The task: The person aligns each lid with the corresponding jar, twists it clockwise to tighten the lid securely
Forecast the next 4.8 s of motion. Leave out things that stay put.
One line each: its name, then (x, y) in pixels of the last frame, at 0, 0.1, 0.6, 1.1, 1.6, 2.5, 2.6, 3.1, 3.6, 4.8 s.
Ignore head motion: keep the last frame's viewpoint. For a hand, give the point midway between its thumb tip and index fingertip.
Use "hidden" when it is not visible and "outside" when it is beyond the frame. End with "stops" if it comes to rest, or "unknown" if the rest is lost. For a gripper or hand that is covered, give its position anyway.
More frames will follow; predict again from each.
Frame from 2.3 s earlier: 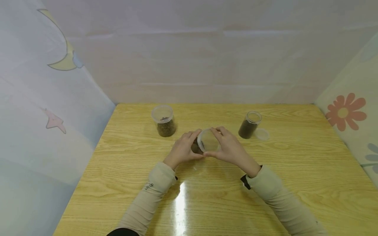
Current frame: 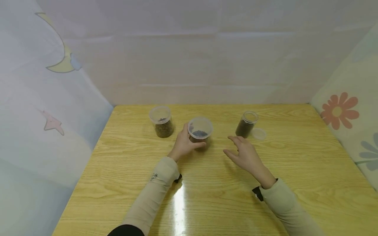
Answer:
wide clear jar of dark tea leaves: (199, 134) (199, 132) (200, 128) (200, 125) stops
large clear plastic lid: (200, 128) (200, 126) (200, 121) (200, 118) stops
left hand: (203, 132) (203, 131) (203, 125) (204, 122) (203, 120) (202, 122) (201, 123) (197, 129) (199, 136) (229, 136)
right hand: (230, 145) (231, 145) (233, 146) (232, 147) (232, 147) (232, 148) (232, 148) (232, 148) (234, 148) (255, 152)

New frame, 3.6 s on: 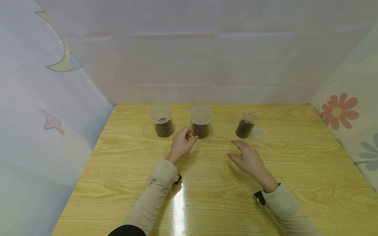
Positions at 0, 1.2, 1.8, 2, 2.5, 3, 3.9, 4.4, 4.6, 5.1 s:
left hand: (200, 135) (229, 136) (240, 127) (243, 125) (247, 121) (253, 122) stops
right hand: (234, 148) (256, 152) (256, 151) (257, 152) (259, 151) (262, 150) (265, 135) (261, 134) stops

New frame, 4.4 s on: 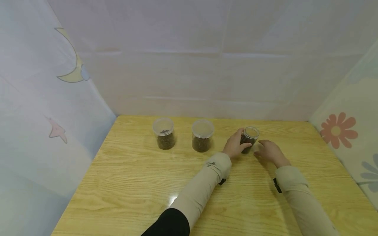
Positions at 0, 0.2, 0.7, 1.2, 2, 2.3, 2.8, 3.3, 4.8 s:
narrow clear jar of dark tea leaves: (249, 140) (249, 139) (249, 139) (249, 140) (249, 144) (249, 145) (248, 147) (246, 149) (236, 157)
small clear plastic lid: (259, 149) (259, 149) (259, 148) (260, 149) (262, 153) (262, 154) (263, 157) (261, 158) (254, 163)
left hand: (253, 136) (253, 136) (253, 136) (253, 137) (254, 141) (254, 142) (253, 145) (252, 148) (241, 157)
right hand: (262, 148) (261, 148) (262, 148) (264, 148) (265, 151) (266, 152) (266, 156) (264, 158) (254, 162)

